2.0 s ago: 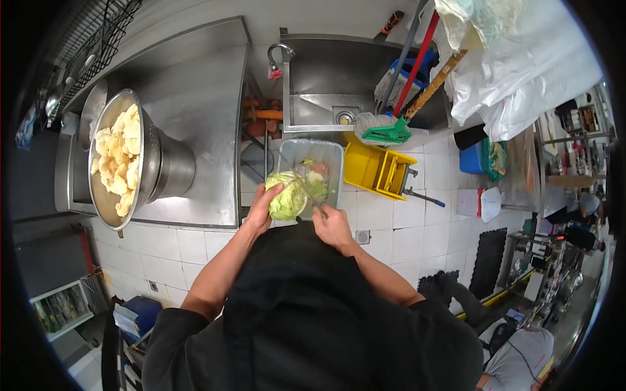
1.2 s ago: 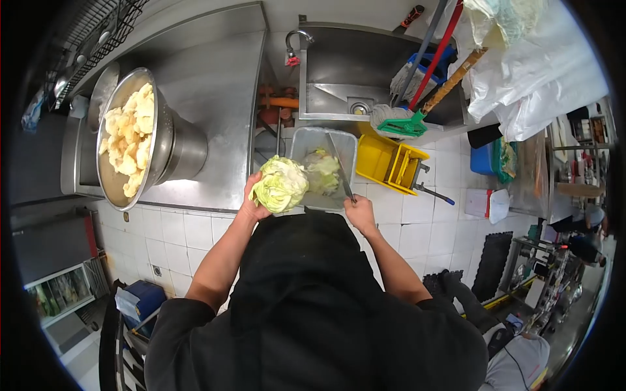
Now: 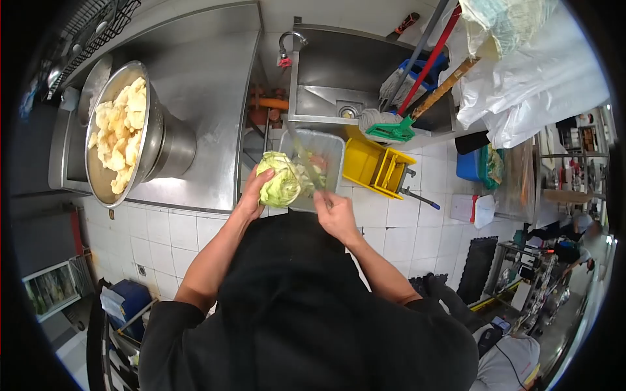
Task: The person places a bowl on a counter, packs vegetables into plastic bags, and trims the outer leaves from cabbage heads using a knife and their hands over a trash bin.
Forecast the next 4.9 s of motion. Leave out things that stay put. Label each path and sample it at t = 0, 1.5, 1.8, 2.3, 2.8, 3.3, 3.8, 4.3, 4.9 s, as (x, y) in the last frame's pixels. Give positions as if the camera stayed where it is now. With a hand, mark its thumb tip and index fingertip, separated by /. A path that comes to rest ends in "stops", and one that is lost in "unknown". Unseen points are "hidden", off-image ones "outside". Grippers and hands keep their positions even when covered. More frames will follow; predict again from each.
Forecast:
small pale cabbage head: (279, 180) (242, 208) (256, 214) (260, 224) (265, 182) (255, 145) (281, 169) (280, 176) (263, 168)
cleaver with wooden handle: (307, 164) (204, 118) stops
left hand: (272, 171)/(277, 163) (222, 163)/(258, 186) (259, 175)/(274, 196) (269, 188)/(279, 203) (257, 161)/(276, 163) (233, 135)/(261, 129) (261, 144)/(285, 150) (261, 156)/(284, 158) (251, 164)/(266, 152)
right hand: (317, 195)/(323, 204) (256, 217)/(243, 183) (273, 232)/(272, 192) (264, 233)/(278, 207) (293, 221)/(297, 213) (315, 189)/(322, 186) (312, 169)/(318, 148) (311, 146)/(308, 141) (276, 189)/(278, 174)

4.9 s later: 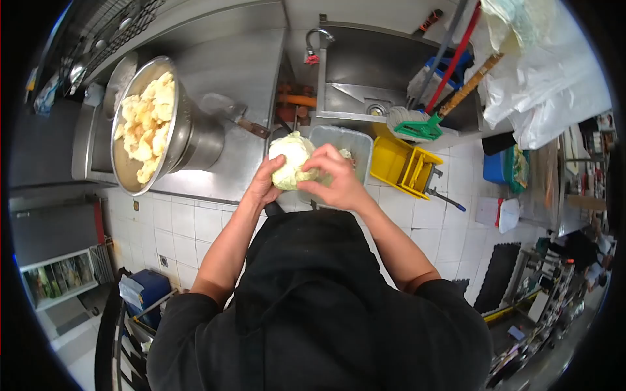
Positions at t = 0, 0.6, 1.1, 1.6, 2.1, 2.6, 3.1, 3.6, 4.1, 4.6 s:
small pale cabbage head: (291, 161) (241, 193) (273, 144) (296, 129) (301, 138) (295, 143) (311, 159) (306, 161) (305, 156) (312, 155)
cleaver with wooden handle: (233, 112) (222, 108) (354, 137) (351, 167) (348, 162) (352, 163) (337, 155) (341, 165) (353, 153) (363, 172)
left hand: (279, 157)/(294, 145) (218, 177)/(241, 174) (244, 132)/(271, 127) (266, 122)/(296, 102) (268, 132)/(304, 110) (276, 135)/(289, 123) (310, 153)/(297, 139) (299, 148)/(300, 143) (284, 141)/(301, 138) (288, 140)/(313, 135)
right hand: (304, 181)/(306, 167) (238, 130)/(236, 113) (343, 174)/(345, 178) (344, 208)/(345, 196) (339, 202)/(336, 186) (347, 200)/(350, 196) (333, 202)/(337, 194) (337, 200)/(345, 193) (345, 188)/(352, 181) (349, 197)/(345, 194)

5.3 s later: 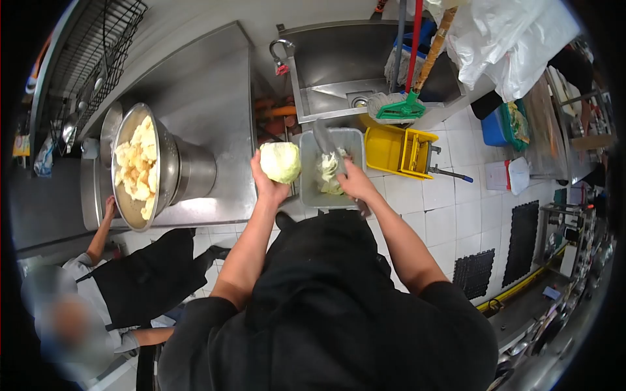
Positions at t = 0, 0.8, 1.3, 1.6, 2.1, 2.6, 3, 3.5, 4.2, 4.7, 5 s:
small pale cabbage head: (280, 162) (260, 184) (240, 212) (235, 245) (196, 268) (176, 302) (153, 299) (161, 351) (166, 362) (188, 388) (208, 381)
cleaver with wooden handle: (332, 154) (332, 114) (303, 120) (260, 144) (229, 156) (215, 186) stops
left hand: (257, 151)/(276, 143) (222, 178)/(258, 156) (200, 208)/(250, 167) (204, 274)/(244, 197) (192, 273)/(185, 257) (160, 308)/(165, 298) (172, 333)/(175, 335) (201, 377)/(207, 379) outside outside outside
right hand: (337, 177)/(337, 173) (344, 152)/(340, 128) (333, 160)/(319, 135) (298, 174)/(279, 155) (243, 176)/(237, 161) (170, 278)/(176, 267) (140, 302)/(151, 308) (153, 355)/(160, 356) (162, 369)/(168, 368) outside (208, 383)/(211, 387)

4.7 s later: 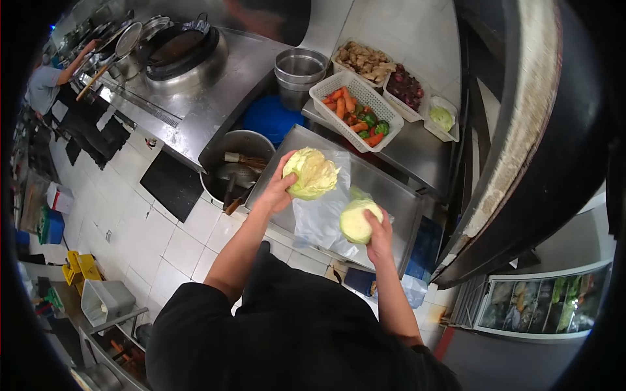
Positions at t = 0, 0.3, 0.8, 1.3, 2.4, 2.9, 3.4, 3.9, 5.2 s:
small pale cabbage head: (360, 221) (322, 209) (326, 220) (326, 220) hidden hidden hidden hidden hidden
cabbage head with ragged stem end: (310, 173) (292, 149) (306, 182) (304, 190) hidden hidden hidden hidden hidden
large leafy cabbage head: (442, 118) (442, 118) (442, 118) (441, 118) (238, 152) (93, 294) (92, 325) (97, 353) (57, 321)
left hand: (292, 171)/(299, 153) (257, 129)/(281, 132) (310, 192)/(303, 164) (312, 202)/(302, 173) (185, 158)/(205, 145) (86, 315)/(86, 288) (95, 349)/(87, 326) (101, 372)/(95, 356) unknown
right hand: (370, 212)/(370, 204) (313, 208)/(327, 192) (429, 137)/(431, 138) (438, 124)/(444, 109) (262, 129)/(240, 132) (82, 268)/(96, 287) (81, 268)/(85, 266) (89, 350)/(85, 350) unknown

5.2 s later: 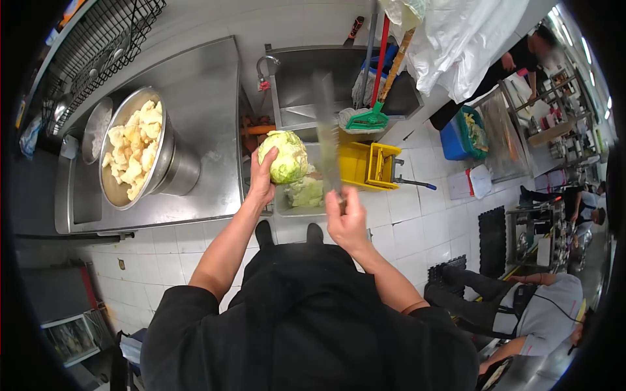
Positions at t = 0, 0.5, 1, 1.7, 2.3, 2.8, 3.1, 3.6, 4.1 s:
cleaver with wooden handle: (329, 142) (308, 169) (302, 161) (340, 196) (325, 162) (274, 163) (294, 164) (319, 167) (269, 172)
large leafy cabbage head: (284, 157) (290, 168) (288, 164) (269, 169) (276, 157) (278, 160) (275, 163) (270, 162) (278, 161)
left hand: (274, 147)/(272, 142) (282, 159)/(272, 154) (274, 158)/(273, 151) (231, 160)/(268, 153) (277, 168)/(257, 139) (275, 167)/(256, 142) (270, 165)/(256, 139) (256, 171)/(251, 138) (266, 167)/(255, 143)
right hand: (330, 197)/(335, 193) (321, 210)/(328, 210) (318, 197)/(325, 194) (342, 215)/(349, 221) (314, 184)/(324, 183) (304, 197)/(314, 190) (321, 195)/(330, 189) (330, 196)/(336, 195) (303, 198)/(314, 194)

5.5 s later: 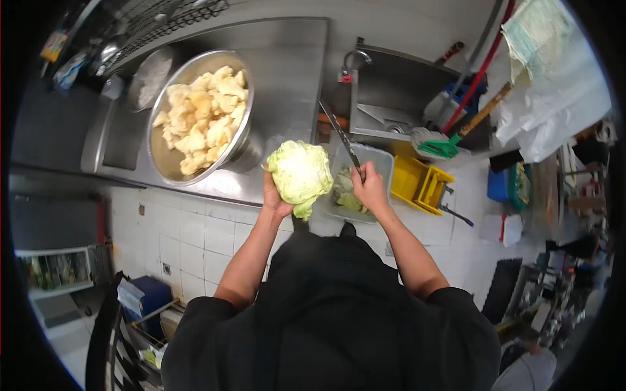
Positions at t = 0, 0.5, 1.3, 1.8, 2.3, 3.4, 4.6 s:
cleaver with wooden handle: (343, 139) (379, 165) (378, 165) (356, 142) (286, 125) stops
large leafy cabbage head: (299, 173) (348, 172) (363, 171) (320, 179) (305, 178) (370, 172) (379, 144)
left hand: (262, 164)/(294, 154) (345, 159)/(338, 151) (359, 166)/(345, 151) (283, 166)/(318, 164) (268, 157)/(305, 158) (367, 171)/(369, 154) (366, 150)/(373, 139)
right hand: (352, 173)/(360, 169) (369, 201)/(373, 191) (385, 202)/(388, 197) (371, 176)/(376, 160) (315, 142)/(315, 138) (393, 173)/(389, 151) (396, 156)/(403, 143)

